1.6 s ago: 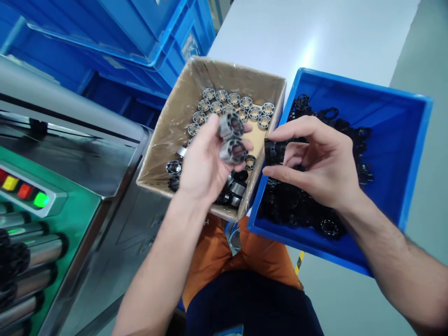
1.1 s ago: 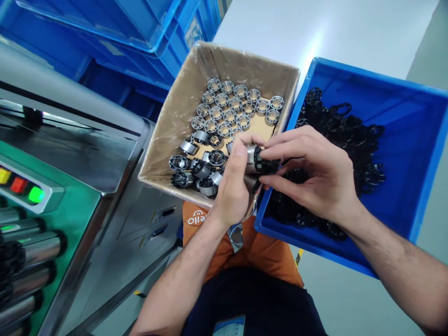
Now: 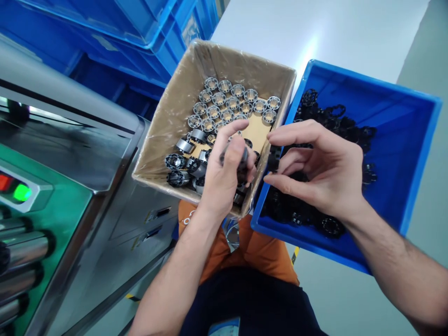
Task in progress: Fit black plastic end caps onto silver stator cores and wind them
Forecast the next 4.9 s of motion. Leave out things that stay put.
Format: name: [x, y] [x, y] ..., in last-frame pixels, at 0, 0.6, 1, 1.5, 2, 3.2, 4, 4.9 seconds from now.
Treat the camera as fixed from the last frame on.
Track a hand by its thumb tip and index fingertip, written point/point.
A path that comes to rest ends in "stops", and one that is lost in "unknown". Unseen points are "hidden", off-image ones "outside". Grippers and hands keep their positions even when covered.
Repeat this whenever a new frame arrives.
silver stator core: [242, 174] hidden hidden hidden hidden [243, 167] [245, 172] [253, 171]
silver stator core: [233, 156] [253, 162] [246, 142] hidden hidden hidden hidden hidden
handful of black plastic end caps: hidden hidden hidden hidden [309, 136] [290, 164] [294, 161] [284, 178]
left hand: [235, 120]/[247, 125] [252, 137]/[270, 146] [270, 138]/[263, 135] [280, 128]/[272, 135] [259, 135]/[256, 143] [282, 172]/[261, 169] [252, 146]/[257, 155] [255, 153]/[272, 150]
right hand: [260, 184]/[270, 145] [254, 185]/[262, 155] [286, 141]/[295, 120] [277, 159]/[283, 131] [297, 139]/[294, 135] [259, 180]/[255, 140] [268, 175]/[266, 149] [259, 182]/[248, 166]

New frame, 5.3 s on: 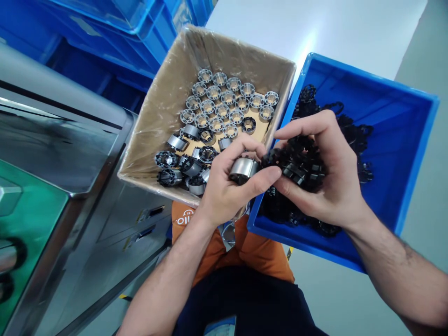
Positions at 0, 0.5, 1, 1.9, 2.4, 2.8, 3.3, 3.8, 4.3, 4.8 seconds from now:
silver stator core: [243, 170] [233, 165] [245, 155] [252, 162] [232, 133] hidden hidden hidden hidden hidden
silver stator core: hidden hidden hidden hidden hidden hidden [212, 84] [244, 167] [253, 168] [253, 168]
handful of black plastic end caps: [300, 161] [296, 160] [297, 163] [296, 167] [325, 136] [331, 132] [326, 138] [307, 156] [306, 167] [299, 179]
left hand: [284, 172]/[264, 163] [273, 155]/[250, 168] [230, 143]/[260, 148] [247, 149]/[268, 145] [249, 134]/[243, 129] [234, 127]/[234, 118] [231, 101]/[217, 93] [277, 167]/[259, 162] [260, 165]/[264, 158] [253, 155]/[269, 138]
right hand: [264, 181]/[270, 145] [258, 177]/[264, 146] [256, 180]/[261, 149] [251, 184]/[264, 159] [302, 118]/[297, 104] [291, 126]/[300, 120] [278, 163]/[298, 124] [270, 163]/[280, 144] [272, 163]/[269, 157] [272, 166]/[256, 161]

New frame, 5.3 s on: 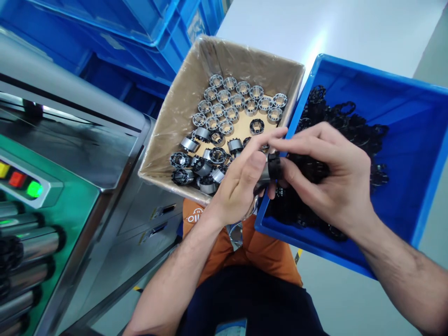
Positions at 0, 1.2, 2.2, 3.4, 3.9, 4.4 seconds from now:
silver stator core: [265, 168] hidden hidden hidden [249, 178] hidden
silver stator core: hidden [245, 159] [256, 159] [254, 166] [258, 148] [256, 159]
handful of black plastic end caps: [308, 169] [312, 159] [303, 165] [303, 160] [290, 155] [298, 169]
left hand: [263, 154]/[285, 142] [286, 156]/[261, 152] [247, 138]/[277, 148] [240, 134]/[268, 152] [254, 128]/[269, 131] [251, 133]/[268, 143]
right hand: [284, 157]/[267, 150] [287, 154]/[295, 138] [262, 186]/[300, 169] [260, 183]/[279, 160] [268, 174]/[271, 145] [264, 176]/[258, 149]

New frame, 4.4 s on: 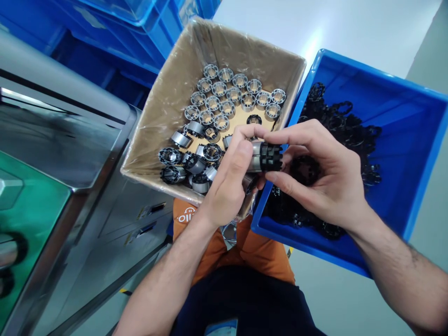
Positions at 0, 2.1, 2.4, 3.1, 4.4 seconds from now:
handful of black plastic end caps: [302, 169] [326, 127] [341, 128] [318, 161] [292, 165]
right hand: [264, 176]/[260, 146] [292, 136]/[303, 110] [296, 150]/[307, 108] [261, 185]/[279, 143] [285, 164]/[268, 153]

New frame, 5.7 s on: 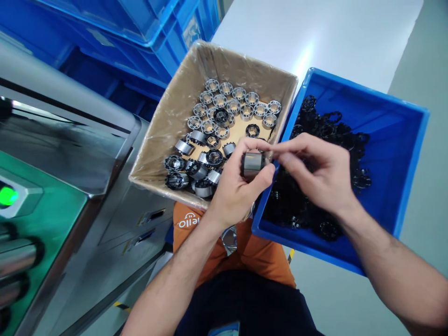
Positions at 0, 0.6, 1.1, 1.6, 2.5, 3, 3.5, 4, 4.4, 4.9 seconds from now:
silver stator core: [253, 163] [262, 144] stops
silver stator core: hidden hidden hidden [248, 134] [252, 171] [256, 167] [257, 171] hidden hidden hidden
silver stator core: hidden hidden hidden [248, 150] [251, 171] [254, 191] [252, 195] [248, 180] [245, 170] [252, 181]
handful of black plastic end caps: hidden hidden [288, 165] [296, 165] [309, 175] [299, 172] [300, 175] [297, 173] [305, 177] [296, 183]
left hand: [281, 167]/[273, 153] [244, 126]/[234, 114] [241, 129]/[235, 123] [207, 132]/[262, 123] [286, 187]/[269, 170] [256, 151]/[265, 150] [260, 161]/[270, 157] unknown
right hand: [282, 153]/[276, 153] [272, 173]/[277, 160] [281, 181]/[282, 166] [279, 174]/[282, 175] [276, 194]/[273, 176] [259, 189]/[264, 159] [261, 192]/[264, 163] [257, 196]/[267, 152] [263, 189]/[290, 161] [274, 198]/[280, 171]

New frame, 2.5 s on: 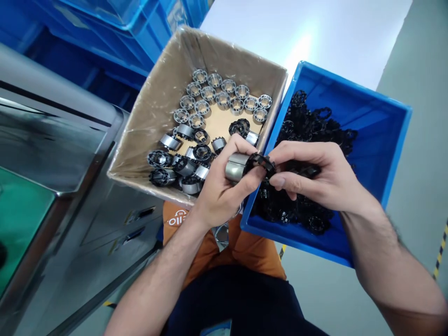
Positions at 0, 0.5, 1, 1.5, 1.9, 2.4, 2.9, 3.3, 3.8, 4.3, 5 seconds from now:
silver stator core: [237, 167] [241, 163] [242, 166] hidden hidden hidden [231, 175] [234, 186] hidden hidden [235, 168]
silver stator core: [238, 166] [239, 187] [238, 191] [233, 176] [230, 165] [239, 177] [234, 147] [241, 160] [234, 156] [212, 139] hidden
handful of black plastic end caps: [294, 171] [284, 168] [285, 170] [283, 169] [291, 173] [282, 178] [288, 168] [285, 168] [287, 165] [287, 149] [279, 164]
left hand: [271, 183]/[256, 166] [239, 145]/[251, 145] [245, 156]/[257, 152] unknown
right hand: [261, 190]/[258, 172] [245, 185]/[250, 154] [247, 188]/[249, 158] [243, 192]/[253, 147] [250, 185]/[276, 157] [261, 194]/[266, 166] [243, 186]/[254, 146] [243, 182]/[250, 150] [245, 170]/[256, 152] [264, 161]/[278, 141] [253, 183]/[267, 157]

